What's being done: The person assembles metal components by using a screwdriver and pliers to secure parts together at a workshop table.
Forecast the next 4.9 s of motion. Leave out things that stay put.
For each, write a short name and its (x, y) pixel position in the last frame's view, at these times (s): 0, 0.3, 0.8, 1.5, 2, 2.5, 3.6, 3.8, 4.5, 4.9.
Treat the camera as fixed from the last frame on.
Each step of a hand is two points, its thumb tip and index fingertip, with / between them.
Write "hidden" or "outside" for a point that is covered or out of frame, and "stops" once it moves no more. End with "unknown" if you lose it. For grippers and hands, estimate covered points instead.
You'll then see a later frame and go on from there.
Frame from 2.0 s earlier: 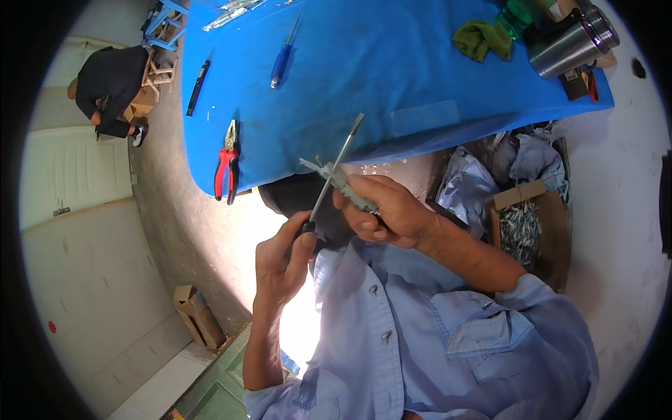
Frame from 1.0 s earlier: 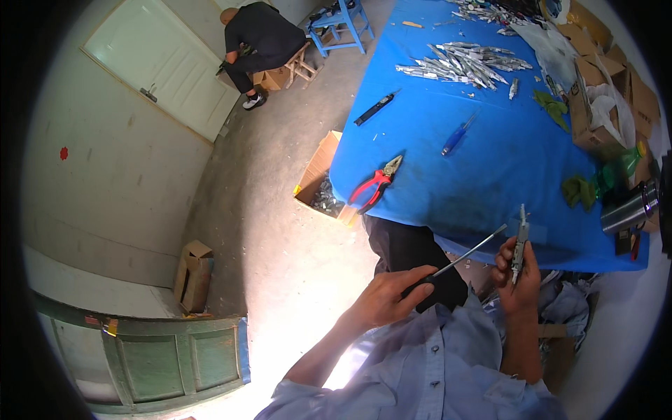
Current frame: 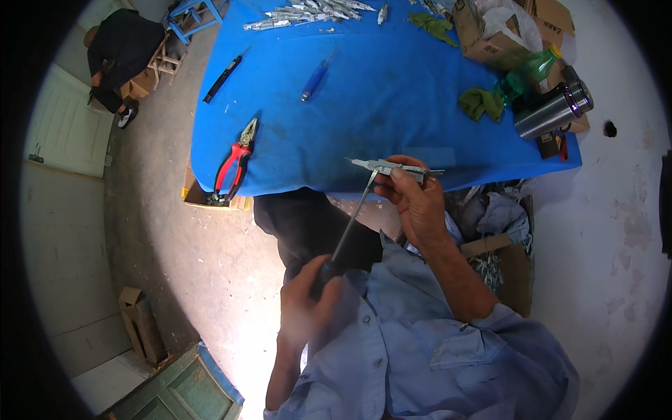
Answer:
long screwdriver with teal and black handle: (338, 249) (338, 248) (340, 247) (342, 242) (338, 240) (309, 231) (287, 258) (297, 258) (318, 260) (332, 259)
small metal motor assembly: (397, 170) (393, 173) (390, 178) (399, 174) (396, 178) (391, 192) (381, 216) (379, 207) (373, 192) (377, 186)
gray plastic frame: (388, 167) (386, 169) (384, 174) (393, 170) (392, 174) (387, 190) (381, 214) (379, 202) (373, 189) (377, 183)
left hand: (336, 280)/(327, 257) (336, 277)/(327, 255) (341, 276)/(333, 253) (336, 269)/(328, 245) (336, 271)/(328, 247) (297, 259)/(295, 233) (278, 277)/(277, 260) (288, 280)/(283, 262) (310, 289)/(303, 262) (321, 293)/(315, 263)
right hand: (397, 170)/(390, 159) (391, 174)/(384, 162) (383, 182)/(380, 164) (391, 176)/(388, 163) (386, 181)/(386, 165) (379, 199)/(375, 180) (379, 227)/(365, 211) (380, 208)/(368, 199) (380, 192)/(375, 185) (380, 194)/(379, 180)

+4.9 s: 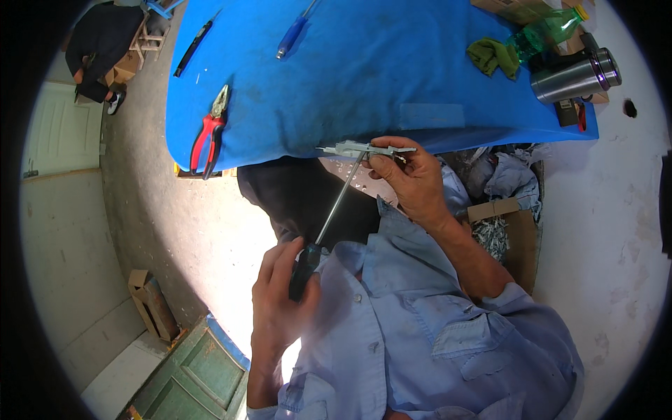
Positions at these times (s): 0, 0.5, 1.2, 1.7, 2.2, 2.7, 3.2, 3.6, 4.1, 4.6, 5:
long screwdriver with teal and black handle: (320, 237) (317, 226) (272, 222) (260, 232) (267, 237) (294, 228) (285, 231) (267, 227) (262, 237) (277, 227) (259, 144)
small metal motor assembly: (370, 151) (372, 142) (378, 175) (369, 198) (382, 164) (363, 161) (364, 175) (366, 193) (389, 173) (399, 170) (406, 173)
gray plastic frame: (370, 148) (372, 139) (377, 170) (370, 190) (386, 155) (366, 153) (364, 167) (363, 181) (387, 157) (399, 160) (403, 162)
left hand: (310, 275)/(301, 244) (300, 265)/(297, 244) (251, 240)/(243, 221) (235, 244)/(235, 229) (244, 262)/(236, 244) (275, 257)/(266, 242) (266, 262)/(259, 239) (244, 248)/(240, 229) (236, 259)/(234, 237) (262, 249)/(253, 230) (249, 181)/(239, 164)
right hand: (373, 161)/(372, 144) (375, 154)/(375, 134) (380, 187)/(371, 164) (383, 203)/(364, 181) (394, 157)/(391, 142) (379, 161)/(376, 145) (379, 175)/(372, 158) (380, 192)/(370, 169) (403, 160)/(391, 147) (409, 142)/(390, 132) (414, 144)/(386, 139)

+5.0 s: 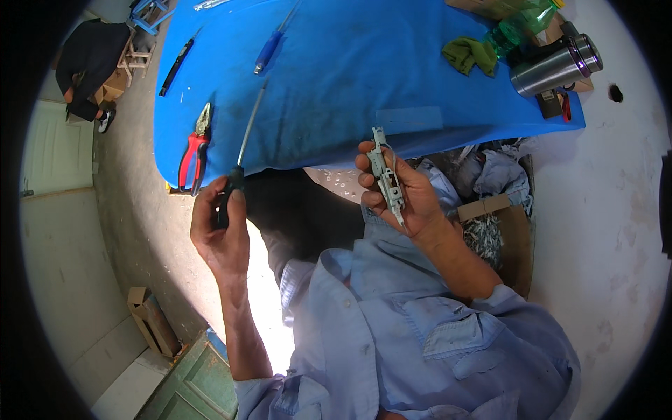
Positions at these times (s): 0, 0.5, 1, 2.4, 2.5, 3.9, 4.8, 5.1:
long screwdriver with teal and black handle: (240, 160) (237, 126) stops
small metal motor assembly: (386, 178) (378, 180) (366, 191) (320, 188) (322, 189) (338, 186) (340, 185) (346, 177)
gray plastic frame: (382, 168) (375, 171) (356, 177) (304, 174) (305, 174) (287, 191) (231, 117) hidden
left hand: (235, 195)/(224, 180) (242, 155)/(232, 140) (302, 179)/(273, 151) (310, 181)/(304, 170) (310, 182)/(304, 171) (276, 185)/(285, 173) (235, 120)/(238, 108) (459, 232)/(470, 198)
right hand: (392, 150)/(364, 146) (383, 154)/(357, 149) (366, 160)/(352, 151) (319, 210)/(319, 177) (319, 210)/(318, 181) (348, 193)/(329, 186) (349, 200)/(340, 185) (353, 195)/(344, 177)

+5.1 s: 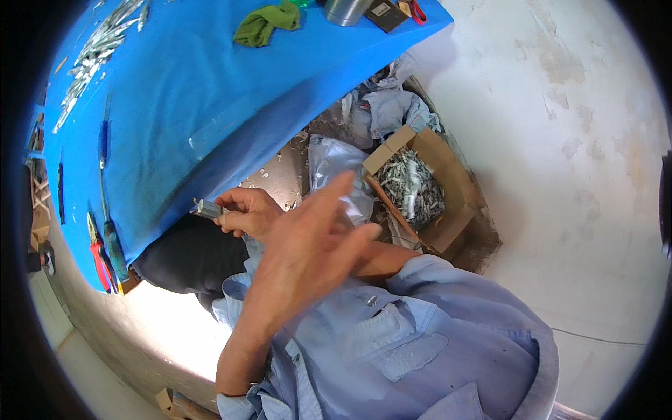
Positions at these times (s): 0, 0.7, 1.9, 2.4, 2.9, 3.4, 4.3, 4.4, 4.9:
small metal motor assembly: (208, 209) (212, 234) (206, 255) (202, 262) (202, 266) (203, 265) (208, 272) (207, 272) (200, 274)
left hand: (307, 210)/(303, 168) (194, 262)/(181, 247) (180, 277)/(171, 268) (193, 276)/(187, 268) (192, 277)/(187, 272) (196, 276)/(188, 273) (200, 283)/(194, 278) (199, 282)/(193, 279) (187, 281)/(182, 283)
right hand: (220, 222)/(210, 209) (223, 244)/(213, 231) (209, 255)/(203, 261) (205, 261)/(206, 267) (205, 264)/(208, 270) (208, 265)/(209, 269) (212, 274)/(214, 276) (213, 275)/(212, 275) (207, 275)/(199, 276)

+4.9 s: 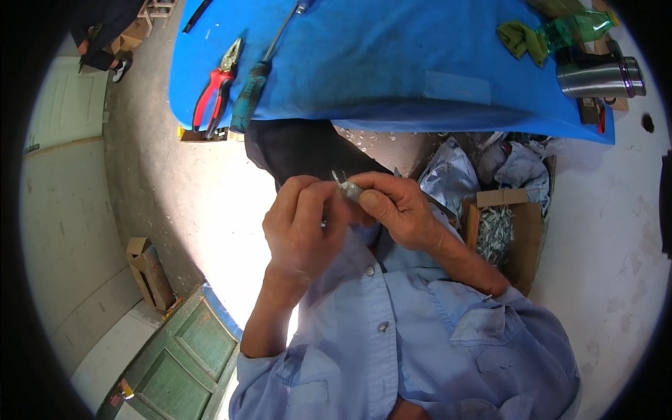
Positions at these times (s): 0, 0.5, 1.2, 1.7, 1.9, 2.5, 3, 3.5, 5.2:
small metal motor assembly: (352, 191) (385, 178) (364, 180) (352, 190) (350, 194) (350, 190) (347, 191) (340, 196) (345, 186)
left hand: (329, 188)/(329, 186) (257, 166)/(259, 168) (263, 188)/(263, 184) (297, 195)/(296, 190) (321, 199)/(326, 192) (326, 201)/(328, 191) (319, 196)/(318, 190) (312, 204)/(315, 199) (321, 221)/(321, 220)
right hand: (361, 198)/(341, 191) (389, 194)/(370, 178) (361, 197)/(358, 173) (349, 205)/(346, 183) (347, 208)/(344, 188) (346, 199)/(342, 183) (340, 199)/(340, 183) (332, 201)/(337, 190) (338, 188)/(345, 179)

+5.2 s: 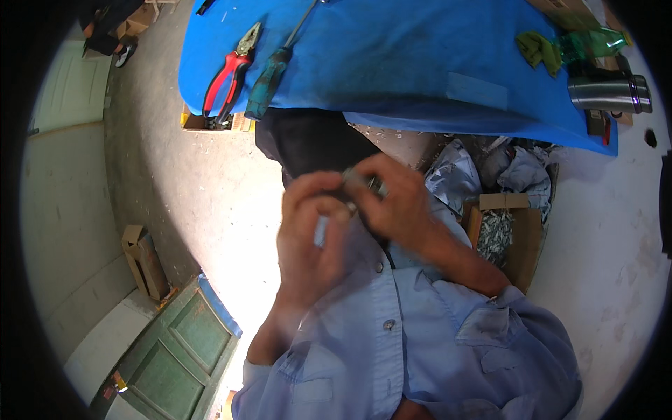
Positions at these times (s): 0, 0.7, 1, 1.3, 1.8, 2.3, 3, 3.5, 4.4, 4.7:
small metal motor assembly: (362, 181) (377, 172) (371, 175) (365, 191) (369, 229) (386, 259) (373, 247) (338, 215) (325, 191) (338, 166)
left hand: (337, 214)/(337, 214) (257, 207)/(255, 204) (261, 216)/(255, 208) (322, 218)/(317, 204) (363, 240)/(348, 232) (378, 273)/(361, 261) (364, 260)/(363, 250) (331, 229)/(337, 217) (309, 196)/(308, 180) (325, 182)/(322, 161)
right hand: (354, 182)/(362, 174) (376, 183)/(377, 164) (371, 189)/(371, 167) (364, 205)/(361, 182) (367, 247)/(358, 221) (380, 274)/(372, 252) (374, 242)/(362, 239) (342, 202)/(339, 207) (331, 170)/(327, 172) (347, 162)/(346, 159)

